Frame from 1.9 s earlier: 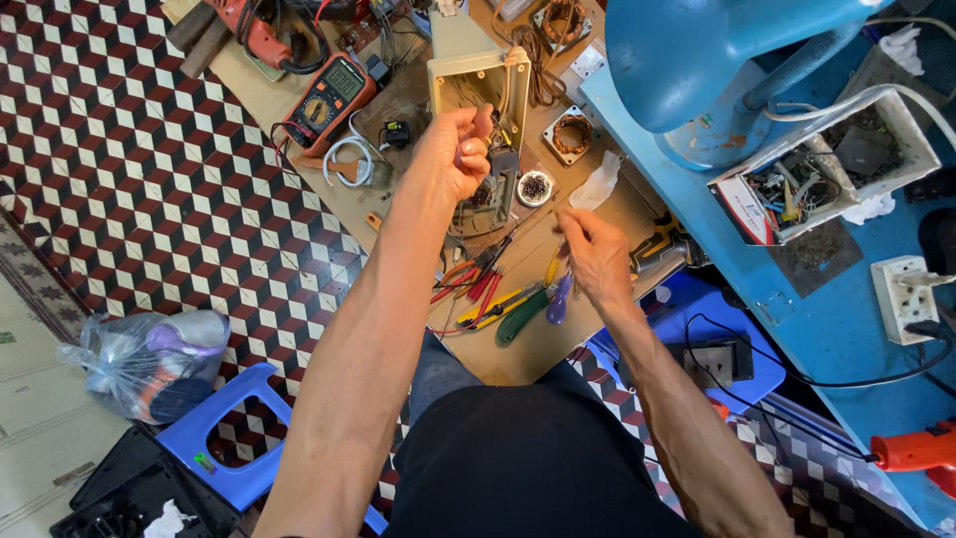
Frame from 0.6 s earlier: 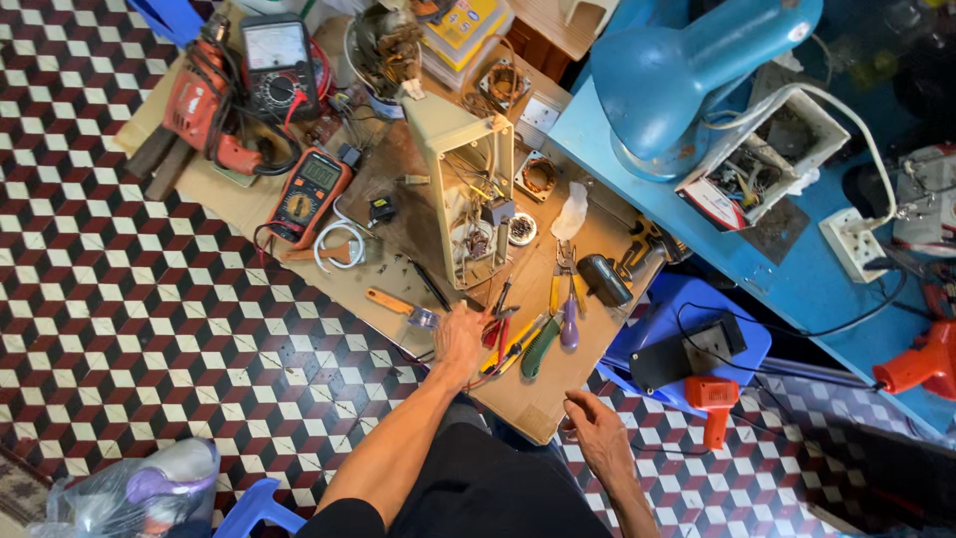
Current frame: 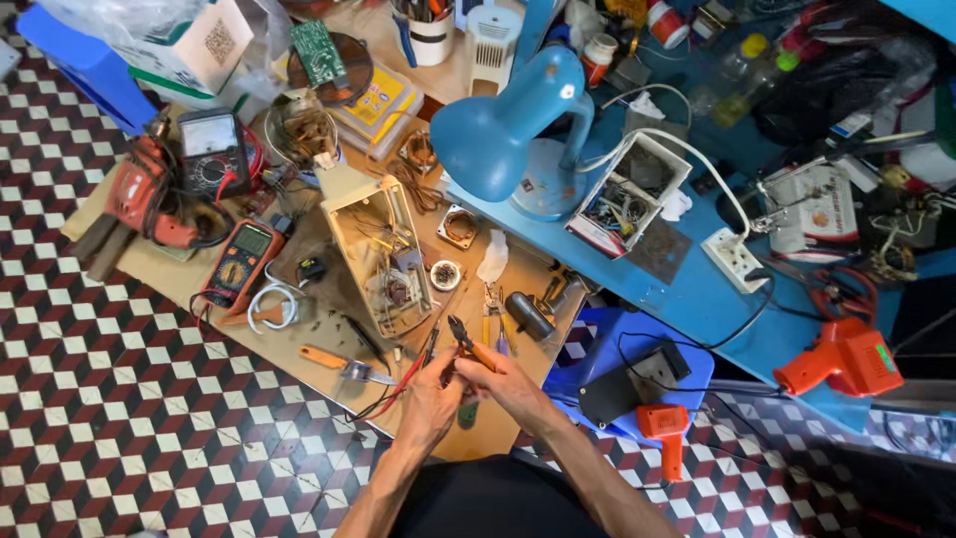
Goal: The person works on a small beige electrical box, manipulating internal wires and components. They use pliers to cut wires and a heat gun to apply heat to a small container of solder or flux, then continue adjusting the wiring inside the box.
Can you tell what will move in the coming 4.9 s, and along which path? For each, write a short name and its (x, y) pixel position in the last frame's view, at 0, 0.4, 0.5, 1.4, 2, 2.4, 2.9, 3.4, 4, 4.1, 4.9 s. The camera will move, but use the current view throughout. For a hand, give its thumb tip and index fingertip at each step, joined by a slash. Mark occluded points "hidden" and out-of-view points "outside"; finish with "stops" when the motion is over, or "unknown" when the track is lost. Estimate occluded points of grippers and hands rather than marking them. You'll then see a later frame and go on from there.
left hand: (462, 374)/(467, 356) (441, 277)/(441, 290) (429, 239)/(426, 263) outside (265, 69)/(291, 84) (166, 164)/(216, 171) (295, 345)/(315, 352) (317, 384)/(321, 385) (317, 376)/(316, 373) (336, 388)/(335, 387) (382, 409)/(381, 397)
right hand: (464, 367)/(453, 366) (450, 356)/(458, 353) (437, 354)/(450, 343) (364, 157)/(377, 141) (418, 239)/(424, 229) (478, 322)/(478, 319) (481, 404)/(480, 401) (437, 416)/(454, 401) (460, 427)/(476, 422) (464, 424)/(478, 422) (459, 391)/(465, 387)

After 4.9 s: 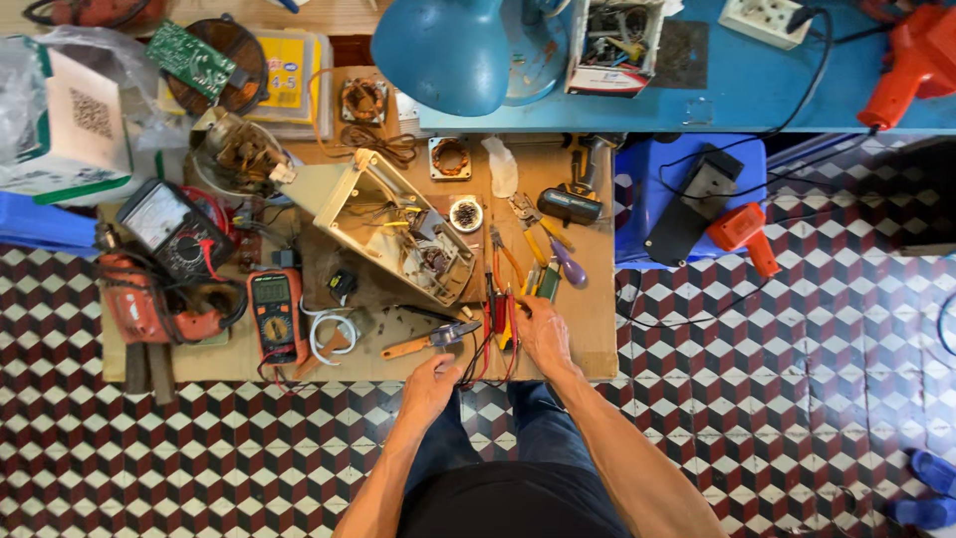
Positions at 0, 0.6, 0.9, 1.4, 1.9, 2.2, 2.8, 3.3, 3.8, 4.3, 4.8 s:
orange-handled cutting pliers: (500, 254) (486, 241) (490, 271) (498, 260) (504, 249) stops
large red-handled scissors: hidden outside outside outside outside outside outside (911, 147) (607, 261) (532, 243) (460, 243)
large orange soldering gun: (917, 57) (917, 57) (917, 57) (917, 57) (917, 57) (887, 5) (833, 47) (830, 68) stops
left hand: (457, 371)/(448, 359) (462, 362)/(457, 350) (472, 287)/(469, 279) (559, 246)/(556, 237) (866, 88)/(828, 59) (862, 54)/(814, 48) (807, 81)/(777, 77) (823, 140)/(825, 95) (526, 276)/(515, 271) (434, 244)/(421, 237) (342, 226)/(325, 223)
right hand: (517, 312)/(520, 304) (479, 250)/(497, 240) (506, 251)/(498, 263) (637, 197)/(632, 186) outside outside outside (888, 180)/(850, 177) (627, 280)/(624, 252) (522, 265)/(542, 255) (450, 275)/(491, 241)

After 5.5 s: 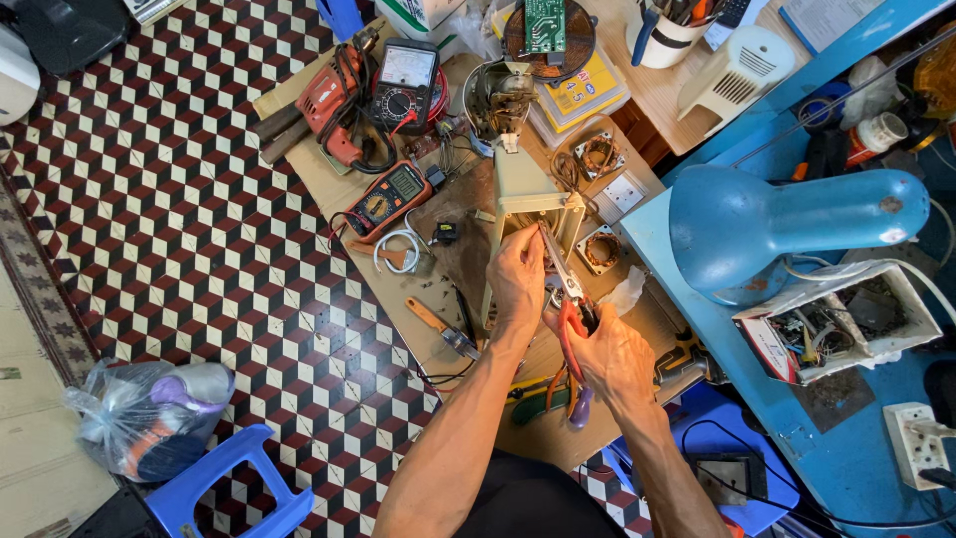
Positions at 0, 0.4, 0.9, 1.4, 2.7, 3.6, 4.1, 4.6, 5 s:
large red-handled scissors: (571, 303) (583, 313) (585, 336) (579, 311) (580, 310) (584, 333) (590, 385) (541, 354) (541, 354)
left hand: (538, 235)/(536, 225) (549, 249)/(526, 218) (531, 254)/(526, 241) (524, 251)/(528, 242) (529, 250)/(527, 238) (506, 269)/(515, 256) (580, 398)/(573, 391) (652, 455)/(643, 451) (661, 482)/(643, 489)
right hand: (546, 317)/(595, 339) (560, 326)/(589, 348) (565, 359)/(595, 374) (574, 313)/(564, 332) (563, 314)/(581, 345) (570, 352)/(594, 373) (579, 415)/(586, 411) outside outside

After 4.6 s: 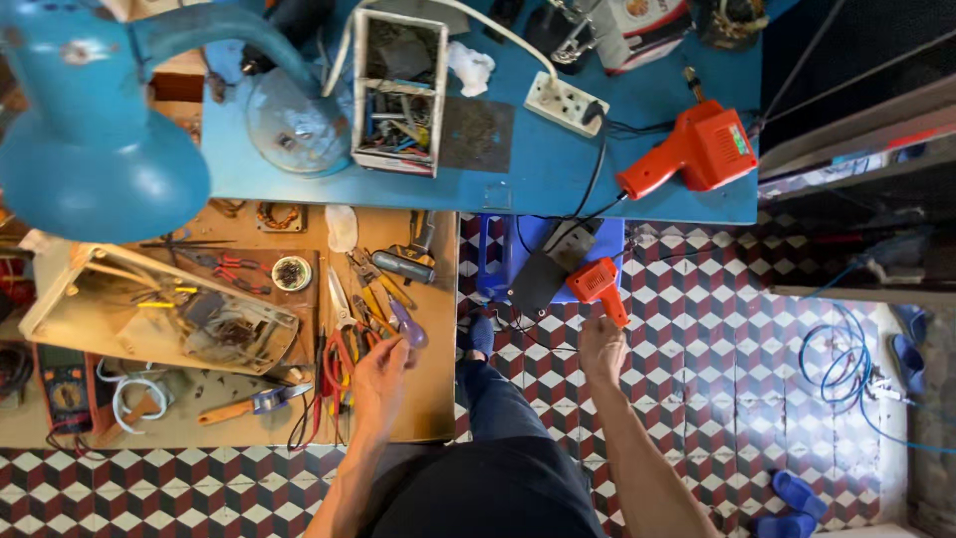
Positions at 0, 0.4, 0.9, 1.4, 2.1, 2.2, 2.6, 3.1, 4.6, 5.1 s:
large orange soldering gun: (699, 149) (699, 149) (699, 149) (658, 130) (879, 274) (937, 292) (637, 213) (397, 107) (412, 89) (420, 292)
left hand: (403, 349)/(408, 343) (414, 370)/(425, 377) (414, 349)/(422, 349) (373, 361)/(380, 357) (376, 398)/(385, 390) (374, 403)/(384, 393) (370, 409)/(380, 400) (335, 431)/(346, 420) (216, 376)/(182, 356) (235, 348)/(174, 309)
right hand: (592, 318)/(585, 329) (590, 272)/(611, 259) (616, 181)/(607, 175) (634, 133)/(617, 146) (794, 390)/(790, 348) (871, 452)/(876, 404) (534, 347)/(535, 340) (298, 241)/(317, 236) (268, 230)/(282, 208) (276, 406)/(286, 394)

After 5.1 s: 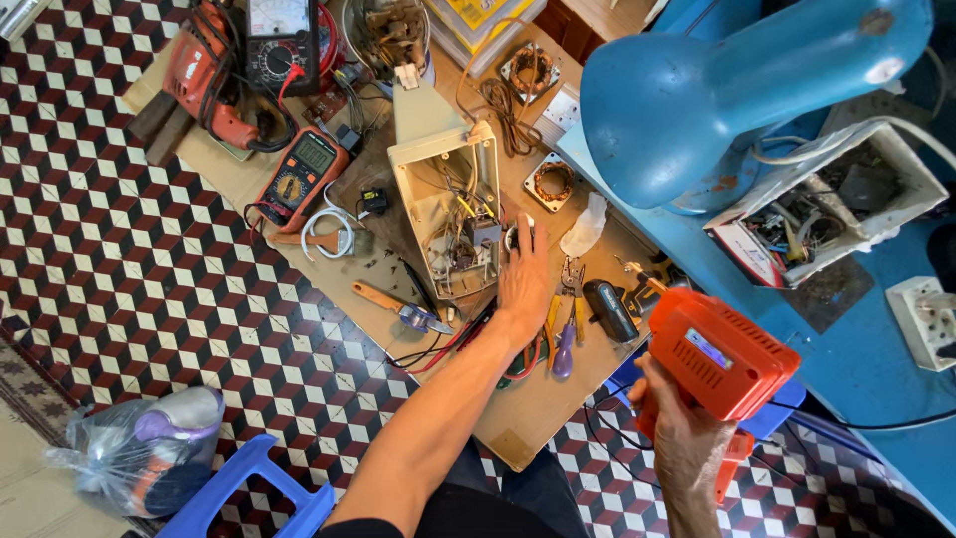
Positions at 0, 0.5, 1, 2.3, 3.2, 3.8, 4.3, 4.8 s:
large orange soldering gun: (714, 356) (707, 384) (638, 387) (623, 371) (627, 367) (635, 371) (629, 369) (637, 379)
small round flux container: (515, 238) (511, 230) (498, 271) (508, 270) (512, 272) (509, 273) (512, 272) (505, 277)
left hand: (532, 277)/(533, 223) (535, 271)/(533, 239) (515, 296)/(488, 229) (526, 302)/(504, 239) (529, 302)/(503, 243) (528, 304)/(502, 245) (531, 304)/(503, 244) (525, 306)/(495, 249)
right hand: (649, 358)/(649, 354) (644, 383)/(643, 377) (577, 399)/(581, 391) (565, 383)/(569, 377) (566, 385)/(570, 379) (574, 386)/(577, 378) (569, 385)/(575, 378) (576, 392)/(581, 376)

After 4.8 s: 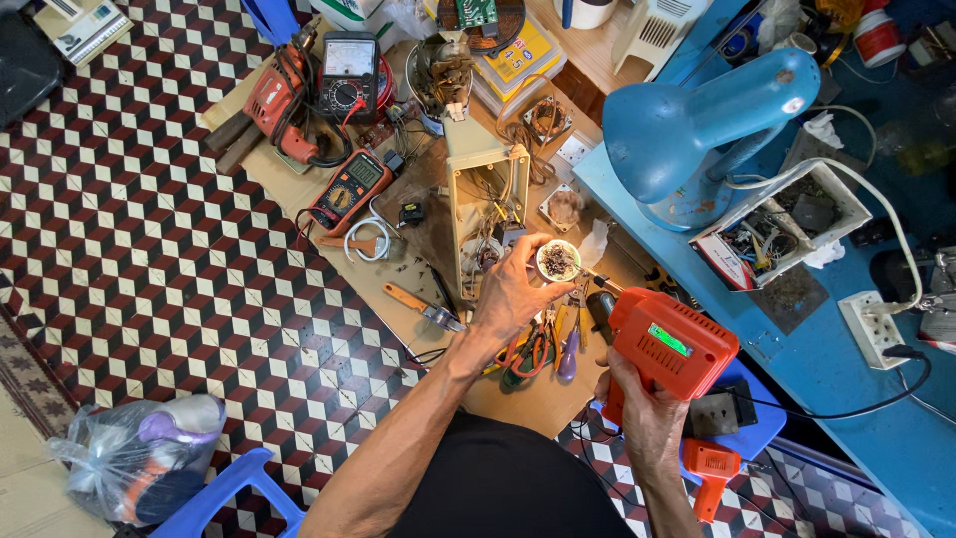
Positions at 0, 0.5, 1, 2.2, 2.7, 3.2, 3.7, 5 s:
large orange soldering gun: (668, 345) (629, 293) (580, 248) (551, 233) stops
small round flux container: (557, 262) (516, 279) (461, 288) (454, 280) stops
left hand: (572, 288)/(549, 240) (530, 301)/(505, 258) (481, 309)/(450, 271) (473, 301)/(441, 266) stops
right hand: (615, 355)/(618, 346) (578, 312)/(569, 310) (538, 270)/(539, 262) (515, 257)/(524, 256) stops

